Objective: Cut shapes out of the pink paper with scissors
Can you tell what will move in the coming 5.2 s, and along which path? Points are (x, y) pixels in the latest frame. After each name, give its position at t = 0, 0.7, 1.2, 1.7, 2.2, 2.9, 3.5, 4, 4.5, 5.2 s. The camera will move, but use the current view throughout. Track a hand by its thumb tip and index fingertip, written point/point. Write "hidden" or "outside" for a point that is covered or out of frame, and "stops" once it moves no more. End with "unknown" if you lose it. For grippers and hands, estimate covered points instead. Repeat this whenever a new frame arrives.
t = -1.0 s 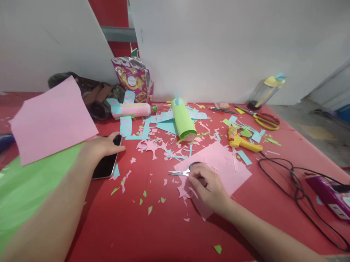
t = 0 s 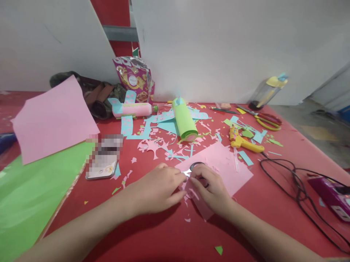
tiny pink paper star: hidden (188, 179) (188, 179) (188, 180) (188, 179) (188, 178) hidden hidden hidden (156, 174)
left hand: (186, 190)/(185, 190) (185, 182)/(184, 186) (186, 181)/(185, 187) (185, 181)/(185, 187) (186, 181)/(185, 186) (184, 181)/(185, 185) (178, 175)/(176, 181) (151, 173)/(151, 181) (157, 169)/(157, 172) (185, 192)/(180, 189)
right hand: (193, 177)/(193, 182) (192, 180)/(190, 185) (191, 180)/(189, 185) (190, 181)/(188, 184) (192, 182)/(190, 184) (192, 181)/(189, 181) (194, 179)/(190, 180) (194, 175)/(190, 176) (197, 168)/(196, 172) (198, 171)/(196, 172)

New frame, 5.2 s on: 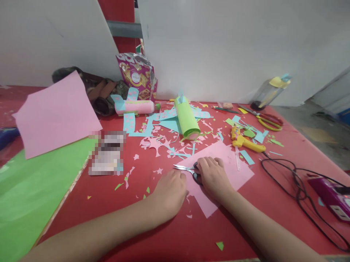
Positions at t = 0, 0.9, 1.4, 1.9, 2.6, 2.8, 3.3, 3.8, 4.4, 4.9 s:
black-handled scissors: (192, 170) (199, 159) stops
square piece of pink paper: hidden (191, 168) (194, 182) (196, 177) (198, 190) (197, 191) (191, 192) (191, 187) (194, 197) (192, 200)
left hand: (187, 189)/(182, 187) (177, 172)/(178, 178) (190, 171)/(197, 171) (190, 166)/(192, 160) (192, 173)/(195, 180) (191, 172)/(195, 179) (194, 177)/(191, 184) (189, 173)/(187, 182) (188, 184)/(188, 189) (185, 187)/(183, 195)
right hand: (200, 169)/(198, 170) (200, 164)/(201, 169) (195, 178)/(197, 181) (200, 168)/(201, 172) (198, 170)/(200, 173) (197, 170)/(201, 173) (194, 174)/(201, 174) (192, 174)/(194, 177) (190, 185)/(191, 190) (189, 186)/(188, 188)

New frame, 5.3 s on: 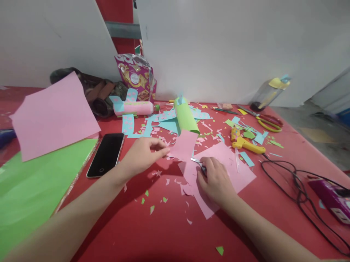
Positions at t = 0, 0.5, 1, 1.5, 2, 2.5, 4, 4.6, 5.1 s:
black-handled scissors: (200, 164) (200, 162) (197, 163) (195, 175) (193, 178) (192, 177) (190, 183) (191, 181) (204, 174)
square piece of pink paper: (184, 146) (183, 139) (179, 131) (182, 132) (193, 145) (192, 146) (197, 156) (200, 163) hidden
small pink paper cutout: hidden hidden hidden hidden hidden hidden hidden (179, 166) (188, 185)
left hand: (170, 149)/(168, 155) (171, 146)/(169, 150) (168, 139)/(166, 144) (171, 143)/(169, 151) (182, 157)/(180, 166) (182, 158)/(180, 168) (178, 162)/(175, 170) (178, 164)/(173, 171) (188, 187)/(183, 195)
right hand: (201, 168)/(199, 163) (208, 169)/(203, 166) (207, 171)/(202, 169) (193, 187)/(198, 182) (195, 190)/(191, 186) (195, 185)/(191, 185) (192, 191)/(193, 187) (191, 190)/(198, 187) (188, 188)/(203, 178)

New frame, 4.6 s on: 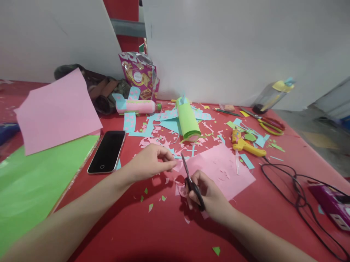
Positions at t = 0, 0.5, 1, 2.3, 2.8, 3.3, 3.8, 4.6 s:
black-handled scissors: (190, 181) (203, 174) (207, 170) (191, 180) stops
small pink paper cutout: (178, 166) (187, 185) (184, 178) (181, 163) (181, 164) stops
left hand: (177, 163)/(172, 170) (187, 187)/(182, 194) (188, 176)/(185, 184) (181, 162)/(175, 173) (180, 165)/(176, 174) (179, 164)/(172, 175) stops
right hand: (189, 189)/(197, 187) (187, 188)/(202, 179) (192, 179)/(205, 173) (197, 194)/(191, 187) (199, 193)/(192, 189) (197, 191)/(194, 191) (200, 192)/(192, 190) (199, 189)/(193, 190)

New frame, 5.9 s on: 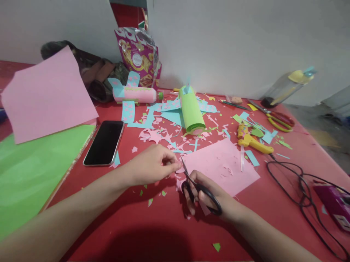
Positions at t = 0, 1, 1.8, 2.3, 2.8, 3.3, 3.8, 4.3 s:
black-handled scissors: (192, 183) (194, 180) (196, 179) (195, 180) (193, 180) (206, 167) (207, 169) (210, 166)
small pink paper cutout: (180, 167) (184, 165) (188, 166) (188, 166) (188, 166) (193, 177) (192, 184) (194, 176)
left hand: (181, 165)/(173, 176) (186, 167)/(177, 177) (189, 163)/(183, 177) (189, 163)/(188, 178) (190, 164)/(186, 178) (194, 173)/(188, 188) (190, 183)/(184, 194) (195, 175)/(188, 185)
right hand: (201, 194)/(197, 190) (202, 189)/(196, 188) (202, 187)/(196, 187) (199, 188)/(196, 186) (195, 187)/(194, 186) (202, 175)/(204, 173) (192, 183)/(204, 174) (195, 178)/(209, 171)

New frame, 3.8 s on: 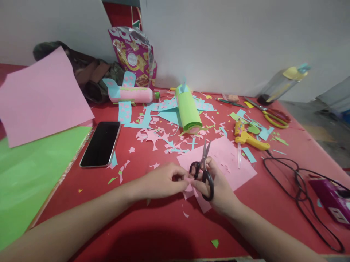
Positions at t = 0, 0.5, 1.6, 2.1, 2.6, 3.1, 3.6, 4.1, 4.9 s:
black-handled scissors: (203, 167) (207, 164) (193, 177) stops
small pink paper cutout: (189, 182) (191, 174) (183, 158) (183, 160) (183, 162) (182, 162) (179, 162) (180, 162) (182, 164)
left hand: (187, 181)/(181, 192) (192, 173)/(185, 184) (182, 156)/(175, 168) (184, 159)/(176, 171) (184, 159)/(176, 172) (182, 162)/(177, 173) (181, 161)/(176, 172) (184, 163)/(178, 173) (185, 162)/(181, 174)
right hand: (189, 181)/(201, 171) (192, 176)/(206, 168) (197, 193)/(191, 182) (199, 193)/(193, 183) (200, 193)/(192, 184) (201, 194)/(194, 187) (200, 192)/(195, 186) stops

